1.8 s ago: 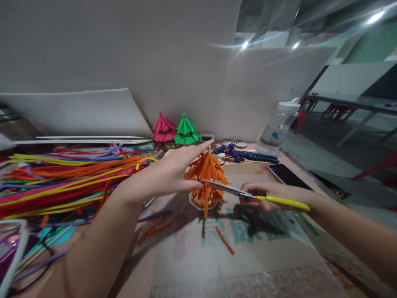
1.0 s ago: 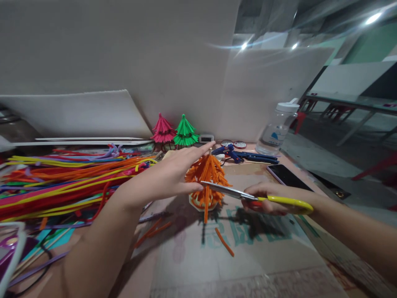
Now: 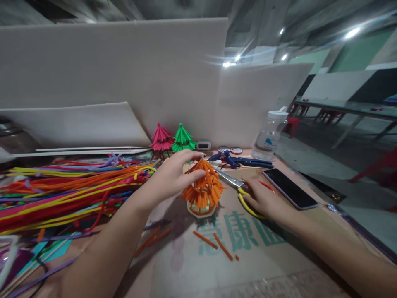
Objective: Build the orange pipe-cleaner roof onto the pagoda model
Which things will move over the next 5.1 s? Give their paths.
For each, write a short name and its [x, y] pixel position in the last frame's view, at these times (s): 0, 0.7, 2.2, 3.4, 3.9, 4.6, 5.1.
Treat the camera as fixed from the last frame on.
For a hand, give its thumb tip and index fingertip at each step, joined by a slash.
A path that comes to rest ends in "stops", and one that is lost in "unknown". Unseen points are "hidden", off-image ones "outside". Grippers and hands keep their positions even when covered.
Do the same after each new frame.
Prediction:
scissors with red and yellow handles: [241, 187] [235, 178] stops
short orange pipe-cleaner piece: [205, 239] [205, 239] [209, 162] [337, 98] [220, 177] [166, 135] [184, 153]
left hand: [206, 171]/[205, 158] [204, 161]/[203, 160] [209, 166]/[208, 170] [241, 296]/outside [220, 174]/[222, 181] [176, 137]/[177, 140] [197, 154]/[194, 156]
right hand: [243, 194]/[240, 183] [228, 230]/[233, 226] [206, 174]/[212, 171] [303, 114]/[302, 113] [211, 189]/[209, 198] [242, 150]/[243, 152] [222, 163]/[222, 159]

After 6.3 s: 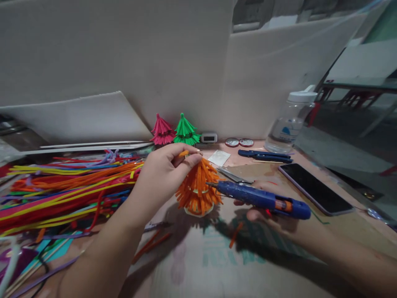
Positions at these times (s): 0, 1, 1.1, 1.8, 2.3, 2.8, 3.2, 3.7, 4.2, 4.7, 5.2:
blue hot glue gun: [261, 199] [266, 203] [266, 204] [267, 205] [267, 204] [272, 206] [272, 208] [276, 208] [278, 207] [274, 208] [273, 206]
orange-roofed pagoda model: [199, 186] [205, 187] [205, 186] [206, 186] [205, 185] [207, 186] [207, 187] [208, 188] [207, 190] [204, 190] [203, 193]
right hand: [242, 213]/[244, 207] [242, 216]/[244, 199] [242, 216]/[243, 199] [244, 215]/[243, 200] [243, 216]/[243, 201] [243, 219]/[245, 203] [243, 220]/[245, 203] [246, 217]/[248, 202] [249, 218]/[248, 199] [247, 213]/[245, 188] [251, 208]/[246, 192]

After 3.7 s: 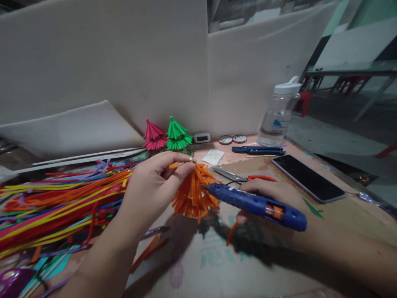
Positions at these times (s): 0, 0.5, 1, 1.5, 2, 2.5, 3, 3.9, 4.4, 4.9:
blue hot glue gun: [257, 206] [259, 204] [258, 205] [255, 204] [254, 203] [251, 204] [261, 191] [226, 150] stops
orange-roofed pagoda model: [195, 191] [194, 193] [192, 193] [192, 196] [191, 193] [192, 192] [191, 191] [186, 194] stops
short orange pipe-cleaner piece: [173, 166] [173, 165] [170, 162] [169, 163] [168, 162] [167, 161] [164, 159] [152, 149] [188, 176] [194, 183]
left hand: [188, 165]/[192, 164] [187, 164]/[191, 163] [185, 162]/[187, 163] [186, 164]/[186, 166] [185, 161]/[185, 164] [183, 161]/[183, 163] [182, 159]/[180, 161] [153, 149]/[161, 159] [181, 170]/[187, 171] [182, 164]/[187, 169]
right hand: [235, 216]/[236, 201] [238, 217]/[236, 198] [238, 211]/[234, 187] [240, 206]/[234, 191] [238, 210]/[234, 192] [236, 211]/[235, 197] [239, 201]/[244, 189] [236, 153]/[234, 149] [204, 181]/[204, 193] [199, 191]/[203, 198]

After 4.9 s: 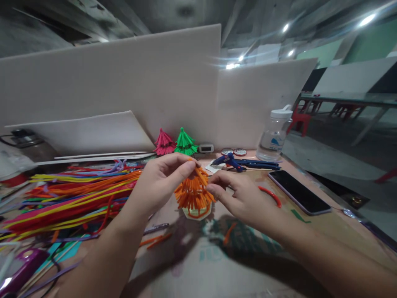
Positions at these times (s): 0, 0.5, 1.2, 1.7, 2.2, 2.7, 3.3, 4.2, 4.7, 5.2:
short orange pipe-cleaner piece: [203, 180] [203, 182] [201, 189] hidden hidden hidden hidden hidden hidden hidden
left hand: [197, 164]/[199, 168] [196, 167]/[196, 174] [193, 163]/[193, 163] [193, 164]/[194, 165] [193, 164]/[193, 165] [195, 166]/[193, 165] [197, 173]/[196, 163] [191, 185]/[185, 159] [198, 164]/[197, 162] [202, 163]/[201, 162]
right hand: [206, 187]/[208, 194] [207, 193]/[210, 204] [207, 197]/[211, 205] [206, 199]/[211, 208] [204, 196]/[210, 205] [202, 193]/[204, 201] [199, 199]/[206, 202] [216, 181]/[212, 177] [213, 170]/[210, 168] [249, 191]/[244, 179]

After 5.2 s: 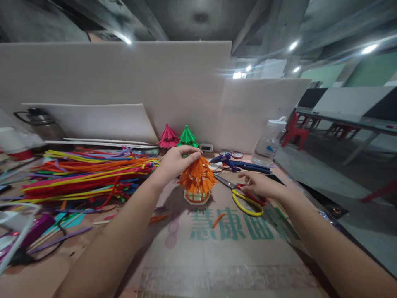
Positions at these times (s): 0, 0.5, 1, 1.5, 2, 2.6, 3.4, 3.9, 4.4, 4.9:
scissors with red and yellow handles: [238, 192] [237, 193] [256, 192] [240, 190] [232, 187] [232, 182] [237, 183] [256, 185] [237, 181] [238, 181]
left hand: [202, 154]/[201, 155] [202, 158]/[202, 154] [202, 194]/[203, 148] [200, 187]/[205, 153] [200, 187]/[205, 154] [200, 186]/[205, 154] [201, 186]/[205, 154] [200, 186]/[204, 153] [191, 184]/[203, 181] [198, 182]/[199, 183]
right hand: [241, 187]/[237, 177] [238, 196]/[235, 188] [260, 206]/[252, 194] [244, 203]/[237, 194] [239, 201]/[231, 194] [235, 197]/[231, 191] [236, 199]/[235, 191] [251, 197]/[245, 190] [238, 185]/[236, 174] [237, 185]/[235, 175]

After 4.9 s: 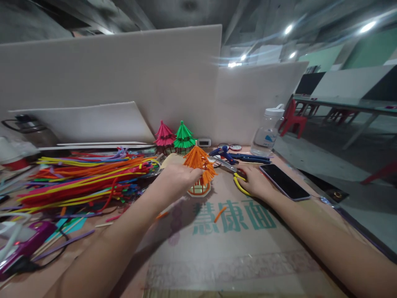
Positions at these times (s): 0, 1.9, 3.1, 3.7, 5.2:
long orange pipe cleaner: hidden hidden [110, 172] [201, 141] [236, 189]
left hand: [197, 178]/[198, 179] [173, 199]/[179, 194] [118, 170]/[122, 170] [193, 145]/[195, 145] [214, 157]/[216, 159]
right hand: [237, 178]/[234, 168] [238, 178]/[235, 173] [236, 179]/[234, 174] [241, 151]/[233, 151] [216, 152]/[218, 164]

